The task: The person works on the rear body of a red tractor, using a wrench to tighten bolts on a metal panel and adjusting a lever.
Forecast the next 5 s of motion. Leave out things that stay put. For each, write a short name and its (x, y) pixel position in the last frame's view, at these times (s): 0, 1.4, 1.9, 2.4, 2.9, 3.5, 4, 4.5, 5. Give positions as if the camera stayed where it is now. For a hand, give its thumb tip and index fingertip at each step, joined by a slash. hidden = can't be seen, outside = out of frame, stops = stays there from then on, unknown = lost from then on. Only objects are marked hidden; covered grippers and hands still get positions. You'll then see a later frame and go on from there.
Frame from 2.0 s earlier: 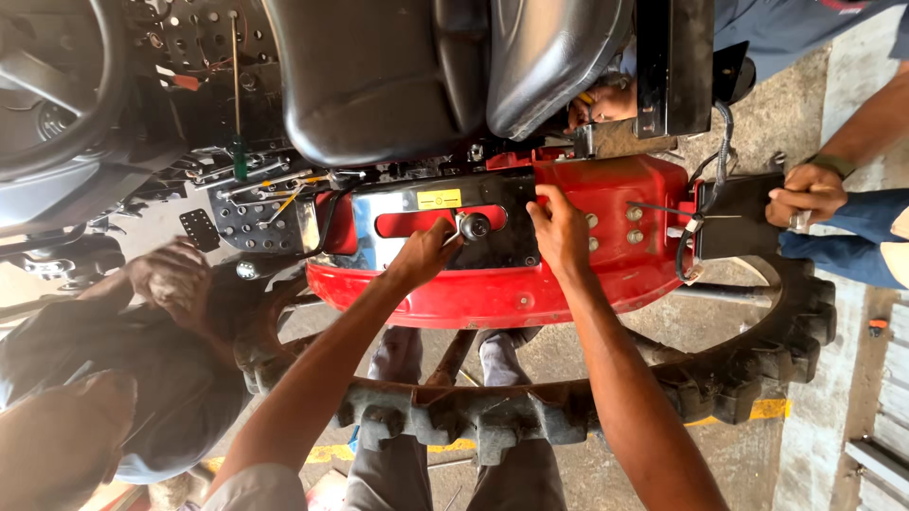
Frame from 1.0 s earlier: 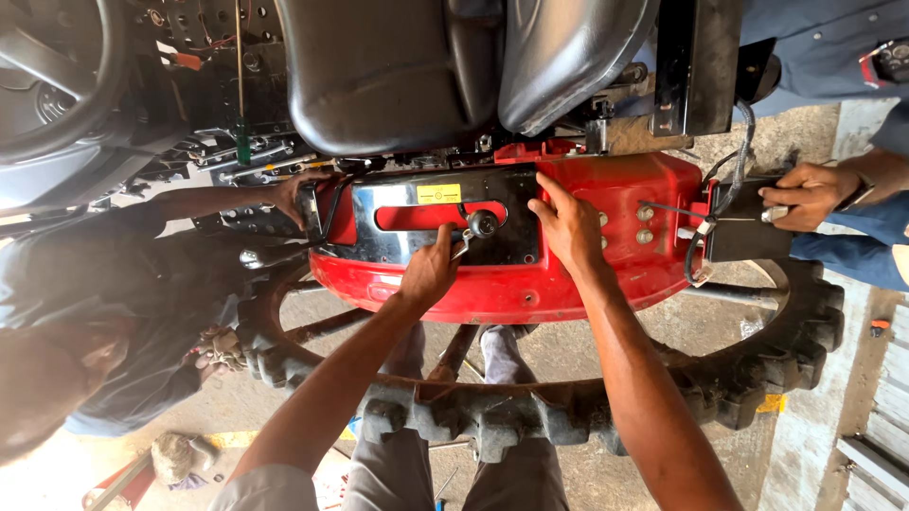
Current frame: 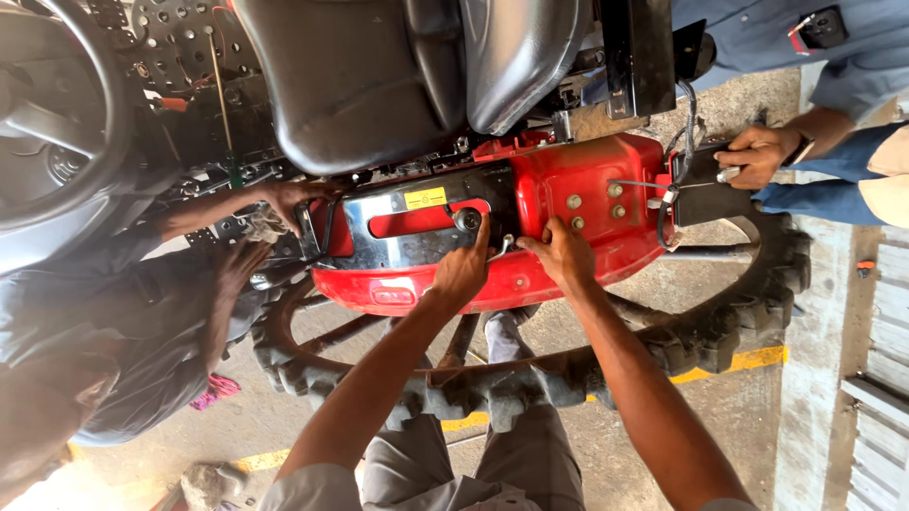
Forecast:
silver ring wrench with yellow band: (474, 264) (461, 289) stops
left hand: (491, 253)/(480, 213) (472, 284)/(505, 250) (479, 280)/(507, 256) stops
right hand: (519, 241)/(548, 243) (517, 267)/(521, 257) (522, 272)/(520, 263) (523, 273)/(523, 266) (521, 273)/(522, 264) (521, 271)/(526, 265) (518, 269)/(531, 268) (516, 260)/(531, 260) (532, 264)/(533, 259)

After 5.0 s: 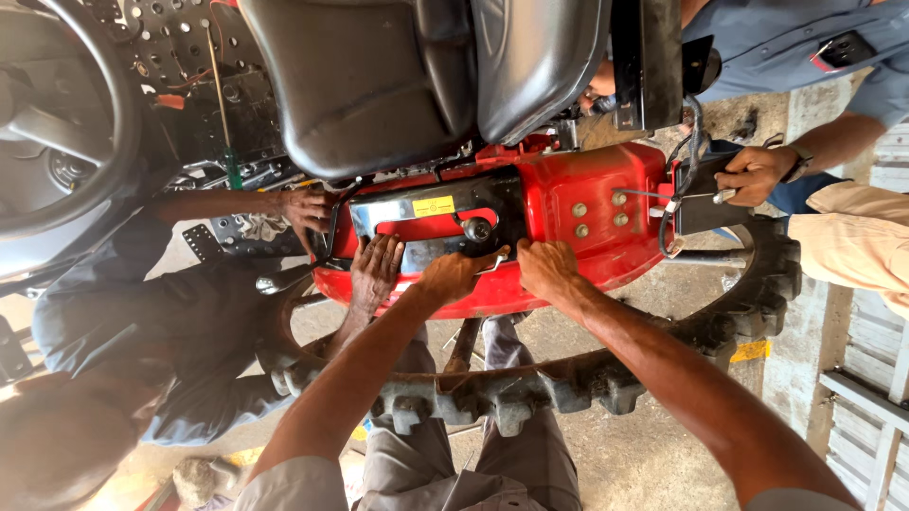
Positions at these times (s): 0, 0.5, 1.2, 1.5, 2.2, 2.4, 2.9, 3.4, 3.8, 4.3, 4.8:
silver ring wrench with yellow band: (464, 277) (468, 270) (383, 295) (408, 314) (393, 327) (387, 324) (383, 266) (443, 242) (417, 195) (431, 186) (438, 175)
left hand: (481, 271)/(506, 247) (483, 266)/(494, 255) (388, 265)/(407, 268) (422, 353)/(418, 322) (417, 324)/(417, 292) (424, 333)/(412, 288) (393, 261)/(413, 212) (437, 189)/(475, 165) (430, 157)/(451, 141) (451, 172)/(466, 164) (458, 163)/(462, 152)
right hand: (533, 259)/(534, 254) (517, 254)/(527, 256) (423, 302)/(421, 298) (418, 311)/(418, 309) (428, 313)/(426, 315) (424, 310)/(423, 312) (411, 267)/(412, 256) (456, 232)/(449, 233) (509, 180)/(514, 174) (535, 131)/(538, 130) (522, 148)/(523, 145)

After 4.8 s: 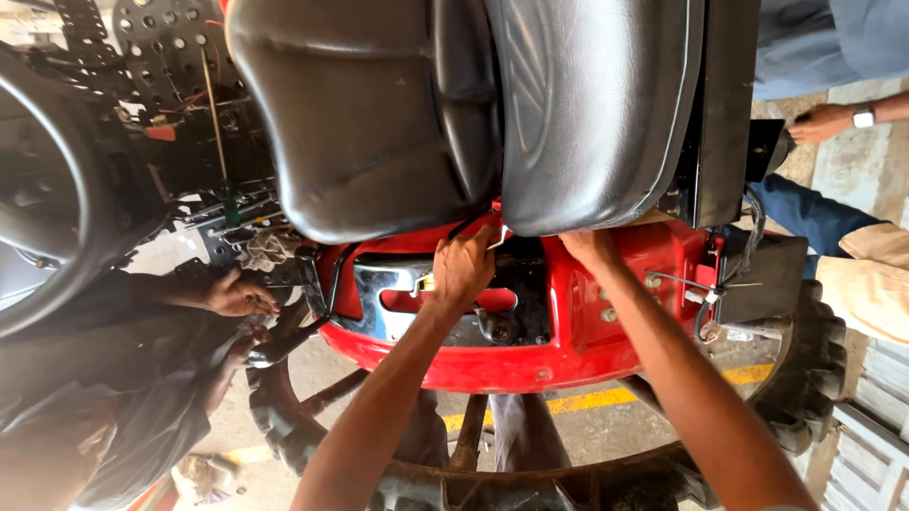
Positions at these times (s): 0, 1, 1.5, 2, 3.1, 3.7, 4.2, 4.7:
left hand: (486, 248)/(490, 233) (487, 247)/(489, 233) (484, 251)/(482, 237) (484, 246)/(486, 226) (492, 239)/(493, 227) (489, 240)/(492, 228) (492, 239)/(494, 221) (497, 230)/(495, 222)
right hand: (552, 214)/(552, 208) (557, 186)/(556, 178) (561, 190)/(561, 181) (554, 190)/(554, 179) (544, 189)/(546, 176) (549, 189)/(551, 174) (541, 195)/(540, 179) (527, 213)/(525, 217)

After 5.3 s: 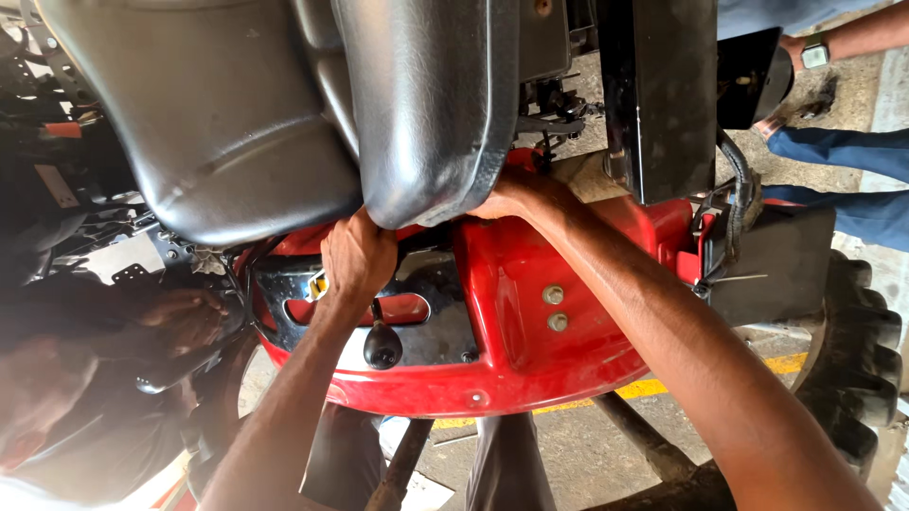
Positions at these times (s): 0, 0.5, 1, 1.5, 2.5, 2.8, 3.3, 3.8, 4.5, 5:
silver ring wrench with yellow band: (355, 255) (353, 252) (344, 255) (337, 250) (338, 247) (338, 245) (333, 243) (339, 244) (336, 251) (344, 252)
left hand: (383, 221)/(378, 215) (380, 223)/(379, 213) (375, 224)/(376, 211) (364, 225)/(374, 207) (362, 228)/(371, 212) (361, 225)/(371, 209) (360, 225)/(369, 204) (363, 226)/(370, 206) (370, 218)/(370, 207) (371, 221)/(368, 212)
right hand: (433, 201)/(434, 199) (434, 212)/(433, 198) (432, 203)/(436, 185) (425, 202)/(431, 182) (423, 197)/(433, 175) (411, 196)/(420, 180) (455, 196)/(442, 176) (423, 201)/(426, 175) (439, 213)/(426, 189) (431, 199)/(420, 194)

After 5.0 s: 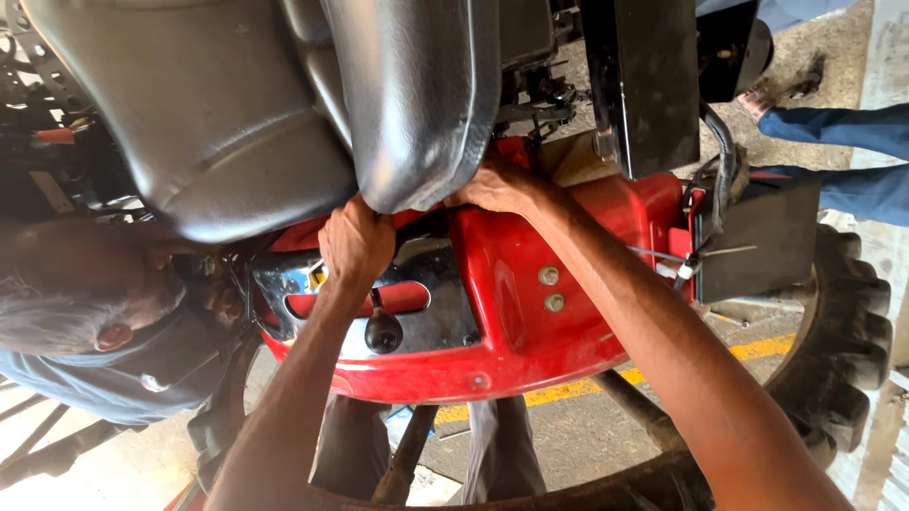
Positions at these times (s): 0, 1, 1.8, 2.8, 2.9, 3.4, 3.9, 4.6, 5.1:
silver ring wrench with yellow band: (354, 243) (360, 242) (354, 241) hidden hidden hidden (328, 244) (362, 219) (368, 216)
left hand: (380, 210)/(376, 201) (389, 217)/(381, 222) (389, 211)/(382, 211) (413, 176)/(409, 177) (413, 178)/(409, 179) (413, 177)/(409, 177) stops
right hand: (440, 185)/(428, 180) (441, 161)/(432, 167) (451, 162)/(444, 159) (439, 157)/(436, 172) (438, 162)/(438, 175) (425, 153)/(418, 168) (412, 169)/(405, 173) (445, 173)/(438, 153) (446, 180)/(446, 169)

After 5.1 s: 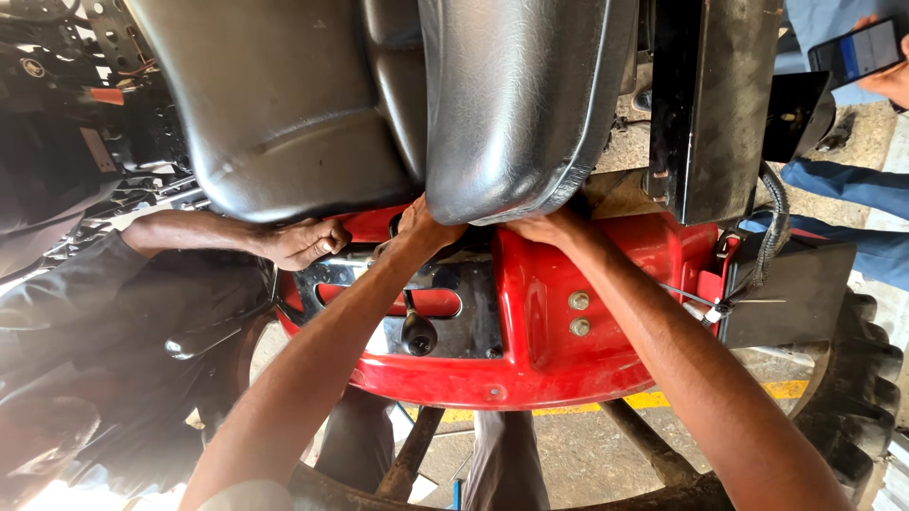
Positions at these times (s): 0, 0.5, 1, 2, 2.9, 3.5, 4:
silver ring wrench with yellow band: (419, 234) (428, 228) (403, 235) (402, 248) stops
left hand: (471, 203)/(461, 196) (474, 206)/(465, 201) (438, 225)/(458, 206) (445, 234)/(443, 221) (450, 227)/(445, 218) stops

